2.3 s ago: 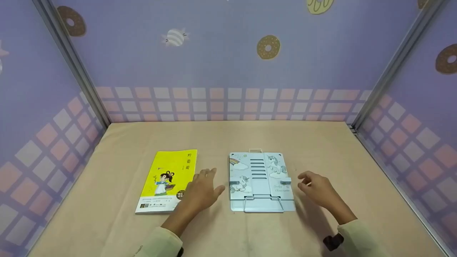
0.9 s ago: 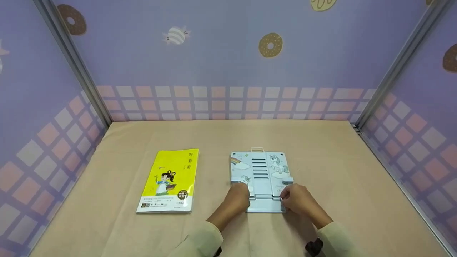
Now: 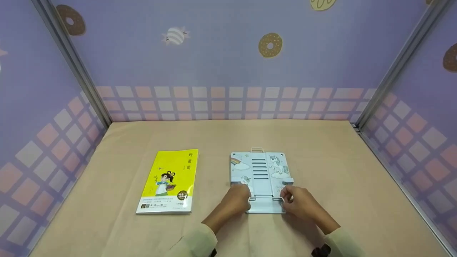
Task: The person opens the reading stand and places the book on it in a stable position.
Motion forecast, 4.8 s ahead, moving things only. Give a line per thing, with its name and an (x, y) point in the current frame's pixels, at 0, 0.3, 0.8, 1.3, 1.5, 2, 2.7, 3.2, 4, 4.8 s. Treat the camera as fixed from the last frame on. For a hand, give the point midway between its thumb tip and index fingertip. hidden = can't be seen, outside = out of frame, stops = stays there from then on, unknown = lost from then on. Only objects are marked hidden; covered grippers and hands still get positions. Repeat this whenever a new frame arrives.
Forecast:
light blue unicorn reading stand: (261, 181) (262, 180) (262, 180) (262, 180) (262, 180) (262, 179) (265, 175) (265, 174) (257, 176) (251, 177)
left hand: (244, 201) (245, 202) (234, 174) (227, 167) (227, 166) (227, 169) (230, 167) (229, 162) (232, 142) (246, 139)
right hand: (281, 199) (281, 201) (290, 173) (287, 170) (286, 170) (287, 169) (296, 170) (295, 172) (275, 191) (253, 195)

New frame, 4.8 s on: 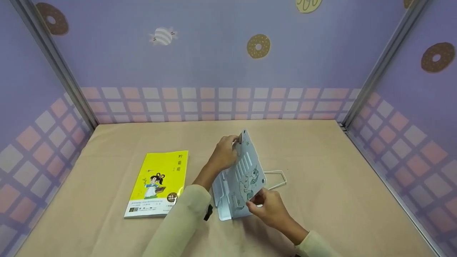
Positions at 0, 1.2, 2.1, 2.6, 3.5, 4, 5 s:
light blue unicorn reading stand: (241, 177) (238, 177) (235, 177) (232, 175) (230, 176) (236, 178) (237, 177)
left hand: (235, 139) (256, 178) (252, 178) (243, 177) (239, 177) (253, 178) (243, 147)
right hand: (243, 195) (244, 195) (276, 183) (267, 181) (245, 185) (246, 184) (244, 198)

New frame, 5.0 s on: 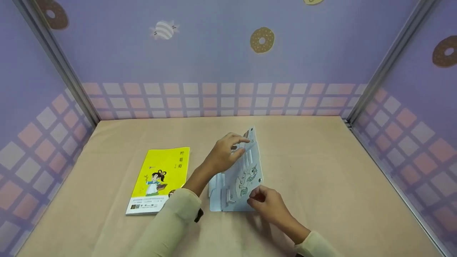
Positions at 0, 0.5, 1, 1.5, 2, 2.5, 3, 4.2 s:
left hand: (246, 144) (259, 162) (260, 160) (260, 154) (257, 147) (221, 137) (206, 155) (210, 165)
right hand: (247, 196) (237, 191) (241, 190) (253, 192) (264, 185) (269, 180) (268, 180) (277, 166)

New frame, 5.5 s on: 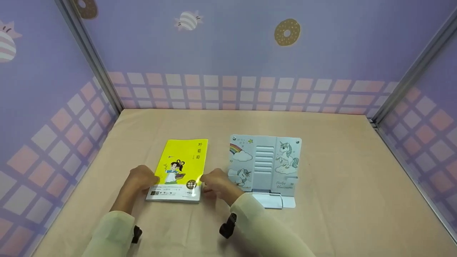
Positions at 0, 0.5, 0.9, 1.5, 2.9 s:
yellow paperback book: (179, 169) (178, 169) (178, 166) (191, 141) (271, 137)
left hand: (153, 179) (150, 179) (149, 179) (166, 158) (240, 147)
right hand: (201, 178) (198, 178) (196, 173) (216, 152) (293, 151)

